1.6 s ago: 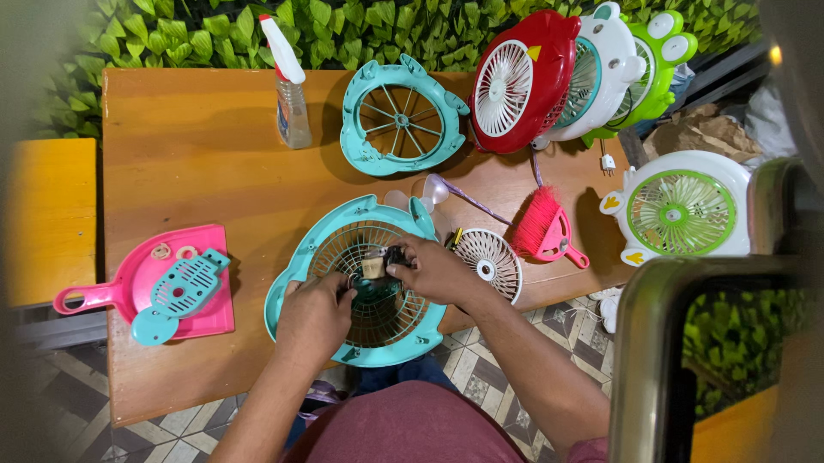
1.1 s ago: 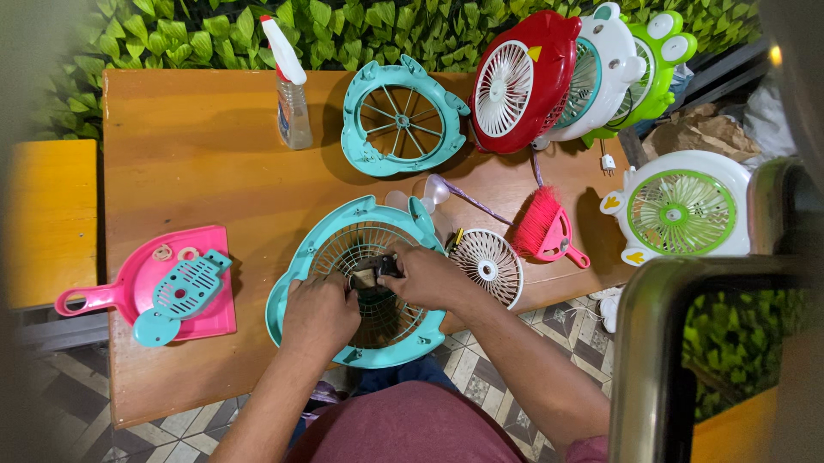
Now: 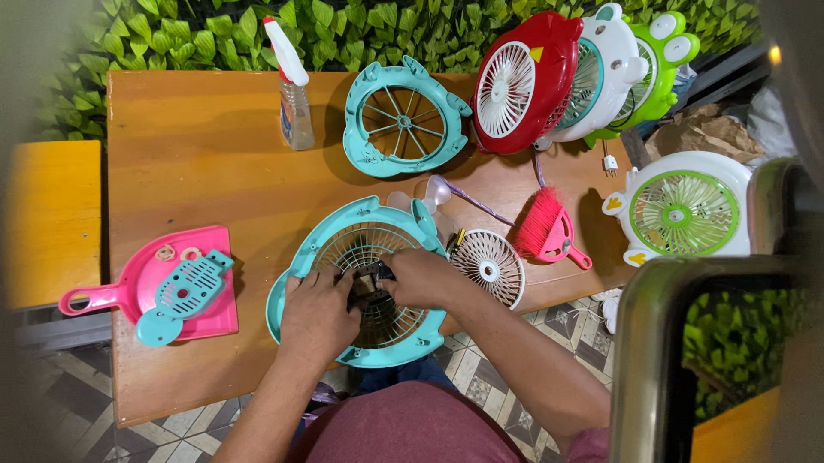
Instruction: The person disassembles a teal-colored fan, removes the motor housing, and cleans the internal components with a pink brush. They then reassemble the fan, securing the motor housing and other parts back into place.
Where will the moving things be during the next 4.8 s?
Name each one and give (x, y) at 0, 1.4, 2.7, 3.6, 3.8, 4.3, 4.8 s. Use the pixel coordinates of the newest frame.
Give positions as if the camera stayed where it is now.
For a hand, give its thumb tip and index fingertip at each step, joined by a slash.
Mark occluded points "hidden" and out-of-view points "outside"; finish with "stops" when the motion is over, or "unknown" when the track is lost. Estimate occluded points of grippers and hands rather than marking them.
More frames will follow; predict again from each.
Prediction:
black fan motor: (368, 278) (377, 281) (386, 277) (368, 284) stops
left hand: (353, 309)/(349, 271) (354, 312)/(352, 268) (384, 305)/(367, 260) (353, 323)/(336, 296) (288, 346)/(278, 325) (314, 325)/(302, 322) (338, 306)/(330, 297)
right hand: (384, 288)/(382, 259) (393, 306)/(379, 259) (432, 265)/(430, 243) (442, 273)/(442, 245) (455, 275)/(453, 250) (464, 255)/(475, 246) (401, 283)/(391, 242)

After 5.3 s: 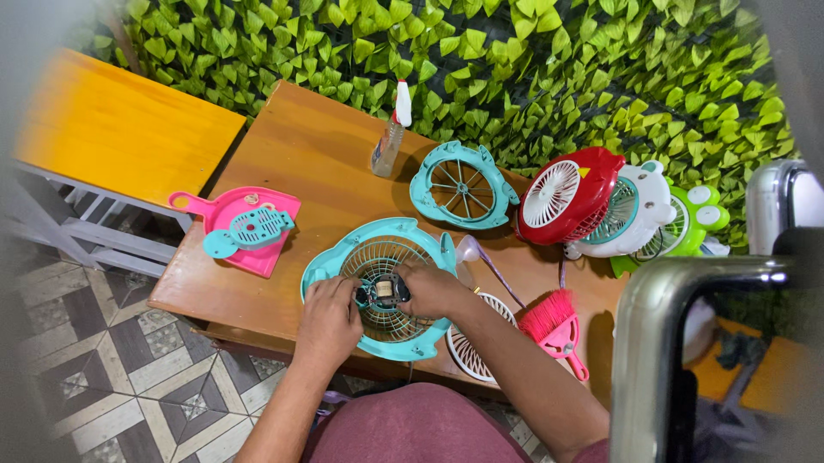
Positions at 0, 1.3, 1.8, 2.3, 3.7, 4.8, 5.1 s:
left hand: (351, 303)/(357, 284) (352, 309)/(357, 284) (354, 307)/(358, 284) (356, 304)/(359, 281) (378, 301)/(389, 267) (382, 303)/(391, 274) (391, 301)/(394, 279)
right hand: (403, 310)/(396, 273) (404, 311)/(399, 274) (406, 308)/(401, 273) (406, 308)/(401, 272) (419, 300)/(412, 275) stops

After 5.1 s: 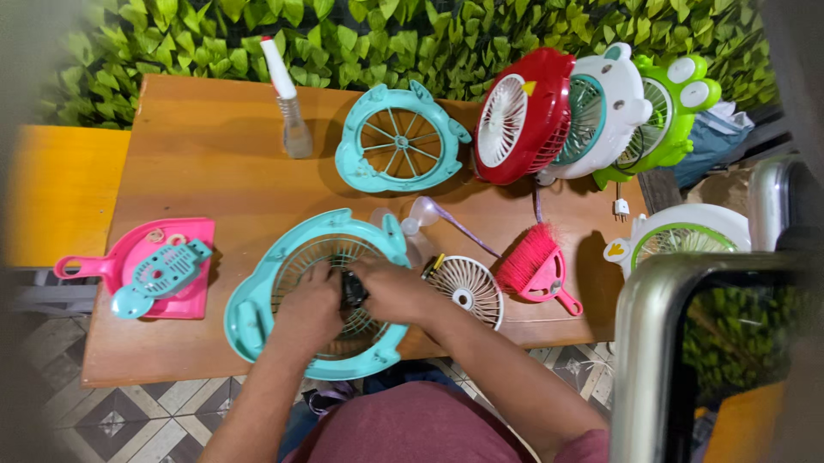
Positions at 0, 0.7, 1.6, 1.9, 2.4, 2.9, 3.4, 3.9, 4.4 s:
black fan motor: (352, 288) (324, 273) (315, 265) (310, 263) (319, 269) (324, 279) (329, 281) (337, 265) (345, 266)
left hand: (340, 308)/(337, 282) (337, 286)/(303, 268) (307, 272)/(299, 268) (297, 264)/(288, 268) (303, 274)/(296, 278) (314, 285)/(317, 279) (318, 284)/(323, 276) (316, 265)/(307, 249) (313, 287)/(321, 259)
right hand: (369, 304)/(350, 268) (342, 269)/(337, 259) (324, 257)/(309, 244) (321, 286)/(310, 240) (347, 290)/(343, 275) (354, 289)/(350, 277) (357, 279)/(336, 251) (347, 259)/(353, 253) (353, 264)/(348, 255)

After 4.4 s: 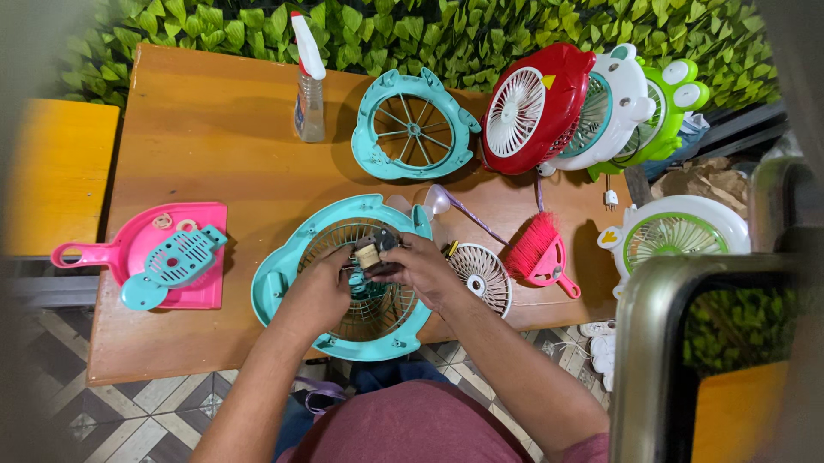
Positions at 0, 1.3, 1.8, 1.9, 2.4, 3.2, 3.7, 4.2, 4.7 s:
black fan motor: (375, 252) (375, 257) (367, 259) (366, 257) (375, 253) (378, 273) (383, 277) (385, 272) (369, 278)
left hand: (346, 272)/(352, 245) (349, 270)/(348, 260) (415, 341)/(413, 324) (412, 343)/(410, 324) (380, 319)/(370, 294) (364, 290)/(363, 278) (354, 275)/(363, 254) (356, 304)/(354, 261) (376, 299)/(362, 273)
right hand: (383, 250)/(374, 242) (383, 268)/(374, 247) (377, 272)/(346, 253) (380, 270)/(347, 251) (391, 262)/(362, 247) (403, 280)/(386, 253) (394, 266)/(391, 278) (409, 257)/(383, 272) (389, 264)/(394, 297)

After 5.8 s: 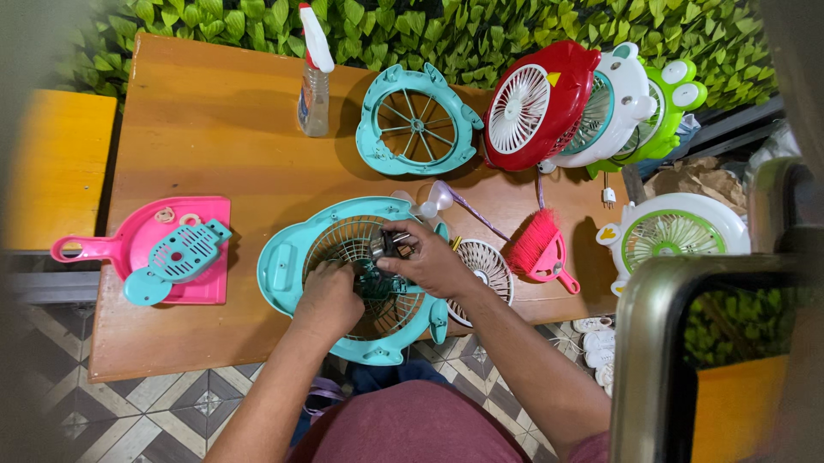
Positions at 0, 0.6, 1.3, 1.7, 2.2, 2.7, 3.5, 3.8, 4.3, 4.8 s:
black fan motor: (390, 247) (366, 274) (378, 263) (373, 271) (365, 277) (371, 276) (377, 275) stops
left hand: (347, 295)/(353, 279) (332, 293)/(339, 283) (345, 287)/(345, 284) (345, 283)/(347, 279) (345, 277)/(343, 276) (352, 288)/(352, 256) (349, 293)/(354, 269) (351, 298)/(351, 275) (353, 297)/(355, 280) (362, 303)/(356, 273)
right hand: (380, 265)/(381, 231) (372, 296)/(366, 255) (372, 289)/(376, 248) (374, 295)/(372, 251) (378, 299)/(364, 259) (383, 294)/(371, 251) (397, 287)/(391, 266) (392, 284)/(388, 263) (402, 272)/(400, 251) (420, 272)/(415, 252)

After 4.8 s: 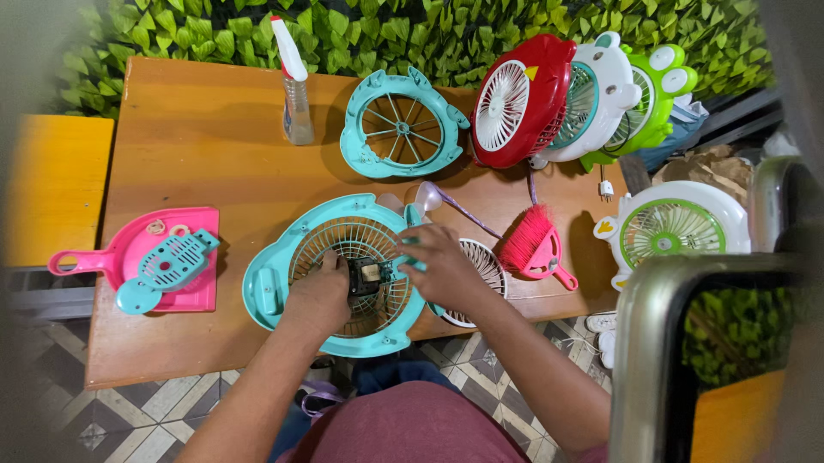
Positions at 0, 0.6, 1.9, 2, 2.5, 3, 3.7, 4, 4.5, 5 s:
teal fan housing with grille: (340, 275) (345, 280) (326, 291) (325, 291) (340, 282) stops
teal slotted motor cover: (170, 265) (170, 265) (173, 270) (172, 270) (181, 262) (327, 269) (350, 272) (350, 271) (343, 262) (364, 280)
left hand: (345, 305)/(340, 276) (343, 302)/(340, 273) (187, 296)/(141, 269) (178, 298)/(108, 257) (191, 290)/(137, 248) (320, 298)/(304, 236) (351, 296)/(334, 241) (353, 292)/(337, 236) (346, 287)/(330, 225) (349, 307)/(353, 251)
right hand: (400, 272)/(395, 252) (379, 298)/(372, 259) (377, 276)/(374, 265) (380, 272)/(379, 260) (468, 261)/(467, 251) (524, 275)/(522, 272) (564, 269)/(578, 254) (513, 239)/(511, 229) (453, 238)/(447, 231) (380, 299)/(375, 248)

